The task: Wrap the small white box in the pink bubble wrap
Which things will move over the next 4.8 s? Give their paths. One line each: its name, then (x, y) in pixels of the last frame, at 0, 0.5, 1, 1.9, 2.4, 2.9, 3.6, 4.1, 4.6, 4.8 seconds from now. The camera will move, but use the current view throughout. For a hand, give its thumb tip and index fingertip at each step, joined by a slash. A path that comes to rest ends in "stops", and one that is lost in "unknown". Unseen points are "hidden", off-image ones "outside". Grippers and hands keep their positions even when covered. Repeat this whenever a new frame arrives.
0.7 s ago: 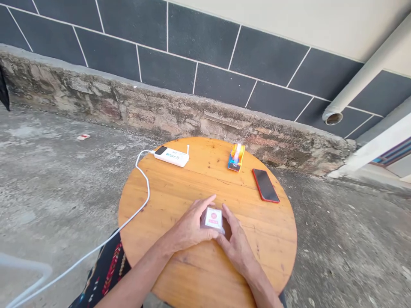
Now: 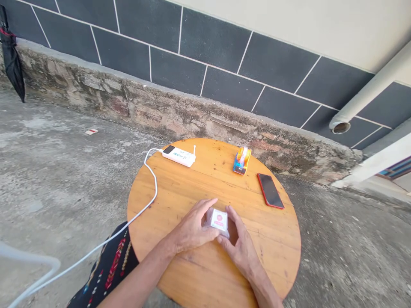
left hand: (213, 230)/(217, 199) (208, 221)/(214, 210) (205, 210)/(209, 201) unknown
right hand: (220, 234)/(229, 208) (222, 233)/(230, 208) (242, 223)/(239, 208) (234, 224)/(236, 208) (234, 223)/(236, 209) (235, 223)/(235, 210) (237, 222)/(236, 211) (118, 307)/(120, 279) (212, 282)/(201, 281) (208, 276)/(196, 273)

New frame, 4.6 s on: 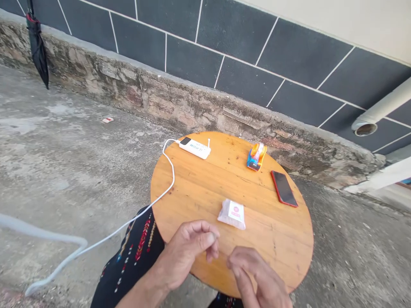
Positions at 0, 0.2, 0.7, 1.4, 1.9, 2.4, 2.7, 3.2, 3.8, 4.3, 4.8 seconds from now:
left hand: (216, 233)/(217, 241) (218, 253)/(218, 277) (214, 265)/(200, 295) (217, 271)/(204, 298) (223, 269)/(215, 304) (225, 273)/outside (222, 277)/outside (223, 281)/outside (229, 273)/outside (228, 268)/outside (230, 273)/(222, 285)
right hand: (238, 263)/(230, 261) (234, 257)/(224, 254) (226, 267)/(215, 268) (223, 272)/(220, 287) (235, 258)/(226, 257) (231, 275)/(219, 273) (231, 279)/(217, 275) (232, 284)/(216, 275) (241, 262)/(233, 260) (239, 273)/(234, 281) (235, 270)/(236, 278)

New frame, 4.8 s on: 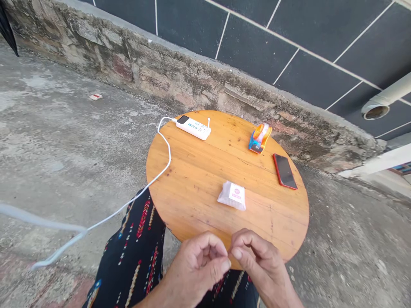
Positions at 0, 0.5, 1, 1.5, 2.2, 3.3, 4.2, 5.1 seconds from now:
pink bubble wrap sheet: (232, 197) (232, 197) (232, 197) (232, 197) (232, 197) (233, 198) (234, 198) (240, 190)
left hand: (231, 254)/(222, 263) (235, 260)/(223, 262) (230, 250)/(228, 280) (223, 252)/(221, 281) (229, 249)/(218, 284) (233, 188)/(230, 178) (230, 194)/(231, 180) (227, 202)/(244, 184)
right hand: (235, 250)/(236, 257) (229, 251)/(234, 259) (239, 258)/(226, 256) (236, 261)/(224, 256) (240, 254)/(234, 263) (260, 196)/(255, 194) (240, 181)/(239, 187) (255, 161)/(254, 169)

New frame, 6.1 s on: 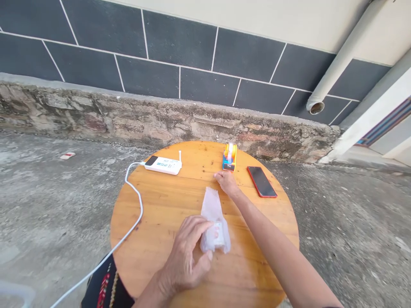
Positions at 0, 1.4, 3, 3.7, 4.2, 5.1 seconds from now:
pink bubble wrap sheet: (215, 225) (222, 227) (213, 216) (211, 219) (212, 242) (213, 238)
left hand: (208, 251)/(215, 229) (223, 215)/(213, 214) (194, 194)/(191, 201) (190, 195)/(189, 202) (191, 196)/(191, 200) (190, 197)/(191, 199)
right hand: (212, 176)/(213, 173) (225, 202)/(226, 203) (239, 191)/(235, 193) (217, 267)/(217, 269) (230, 275)/(220, 260) (220, 242)/(216, 212)

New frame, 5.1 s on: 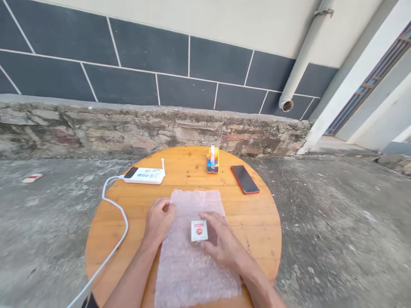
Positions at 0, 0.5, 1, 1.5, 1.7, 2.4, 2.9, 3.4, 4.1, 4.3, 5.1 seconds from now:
small white box with red logo: (199, 232) (216, 219) (242, 210) stops
left hand: (172, 204)/(174, 206) (170, 203)/(172, 206) (170, 203)/(171, 204) (167, 203)/(167, 198) (179, 214)/(182, 208) (171, 264)/(184, 237) (169, 266)/(184, 240) stops
right hand: (204, 246)/(198, 216) (222, 228)/(220, 204) (254, 217)/(259, 200) (257, 227)/(255, 217) (227, 243)/(220, 228) (224, 250)/(222, 228) (233, 251)/(228, 233) (240, 251)/(233, 245) (213, 237)/(207, 236) (187, 223)/(184, 225) (212, 241)/(209, 240)

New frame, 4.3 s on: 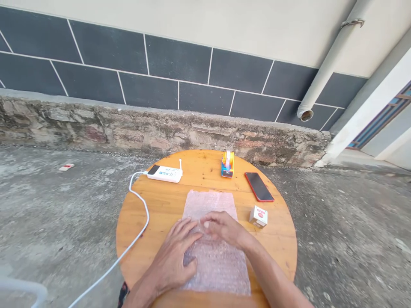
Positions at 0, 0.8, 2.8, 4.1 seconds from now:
small white box with red logo: (259, 217) (259, 217) (259, 217) (212, 229)
left hand: (187, 263)/(203, 237) (186, 261)/(202, 237) (182, 244)/(193, 234) (180, 243)/(192, 237)
right hand: (207, 222)/(203, 223) (231, 241)/(226, 240) (217, 240)/(217, 217) (213, 242)/(206, 220)

